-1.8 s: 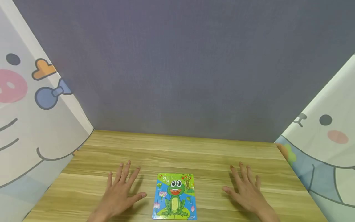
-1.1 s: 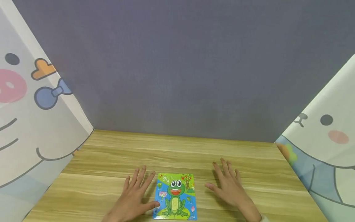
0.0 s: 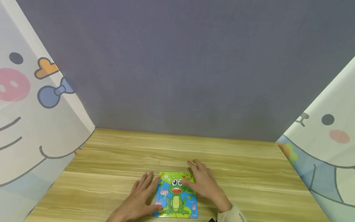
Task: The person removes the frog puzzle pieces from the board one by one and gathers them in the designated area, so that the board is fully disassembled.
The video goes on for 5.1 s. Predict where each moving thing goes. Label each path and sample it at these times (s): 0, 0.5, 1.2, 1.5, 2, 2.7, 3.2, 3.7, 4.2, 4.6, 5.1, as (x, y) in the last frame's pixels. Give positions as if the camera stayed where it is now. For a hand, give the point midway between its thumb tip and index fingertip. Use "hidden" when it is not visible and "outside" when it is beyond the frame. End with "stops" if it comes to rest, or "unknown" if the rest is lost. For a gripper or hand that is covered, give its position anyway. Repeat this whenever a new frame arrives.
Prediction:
left hand: (160, 196) (162, 202) (164, 208) (165, 210) stops
right hand: (184, 175) (175, 179) (167, 183) (166, 184) (165, 186) (161, 186) stops

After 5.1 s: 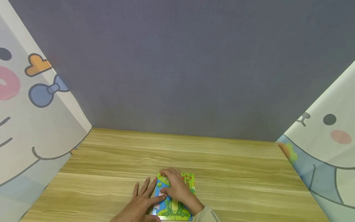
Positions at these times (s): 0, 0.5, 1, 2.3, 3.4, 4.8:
green and blue corner puzzle piece: (164, 181) (164, 182) (164, 181) (165, 181) (164, 181) (179, 173)
right hand: (157, 187) (156, 186) (159, 185) (159, 186) (162, 181) (180, 173)

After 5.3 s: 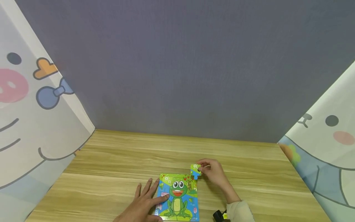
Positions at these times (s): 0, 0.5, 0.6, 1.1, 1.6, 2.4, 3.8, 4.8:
green and blue corner puzzle piece: (196, 170) (207, 169) (208, 170) stops
right hand: (198, 169) (210, 169) (211, 169) (213, 169) (213, 169) (208, 166) (171, 187) (169, 190)

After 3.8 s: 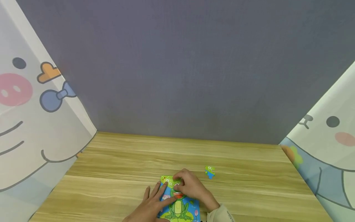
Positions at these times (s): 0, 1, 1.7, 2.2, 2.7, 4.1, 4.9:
frog eyes puzzle piece: (177, 184) (177, 184) (177, 183) (178, 184) (179, 185) (206, 170) (226, 175)
right hand: (172, 188) (170, 192) (172, 189) (173, 186) (179, 185) (209, 168) (228, 173)

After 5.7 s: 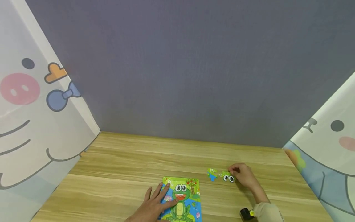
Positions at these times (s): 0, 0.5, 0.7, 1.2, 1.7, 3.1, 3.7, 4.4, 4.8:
right hand: (231, 175) (226, 173) (219, 173) (198, 179) (187, 191) (185, 195) (186, 193) (193, 186) (199, 180)

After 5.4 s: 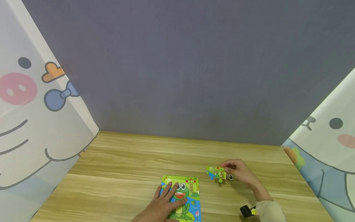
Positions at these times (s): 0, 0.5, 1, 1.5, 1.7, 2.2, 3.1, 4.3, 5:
fruit tree corner puzzle piece: (220, 173) (235, 175) (243, 178) stops
right hand: (224, 171) (239, 173) (246, 176) (247, 177) (247, 177) (244, 173) (209, 174) (168, 201) (169, 204)

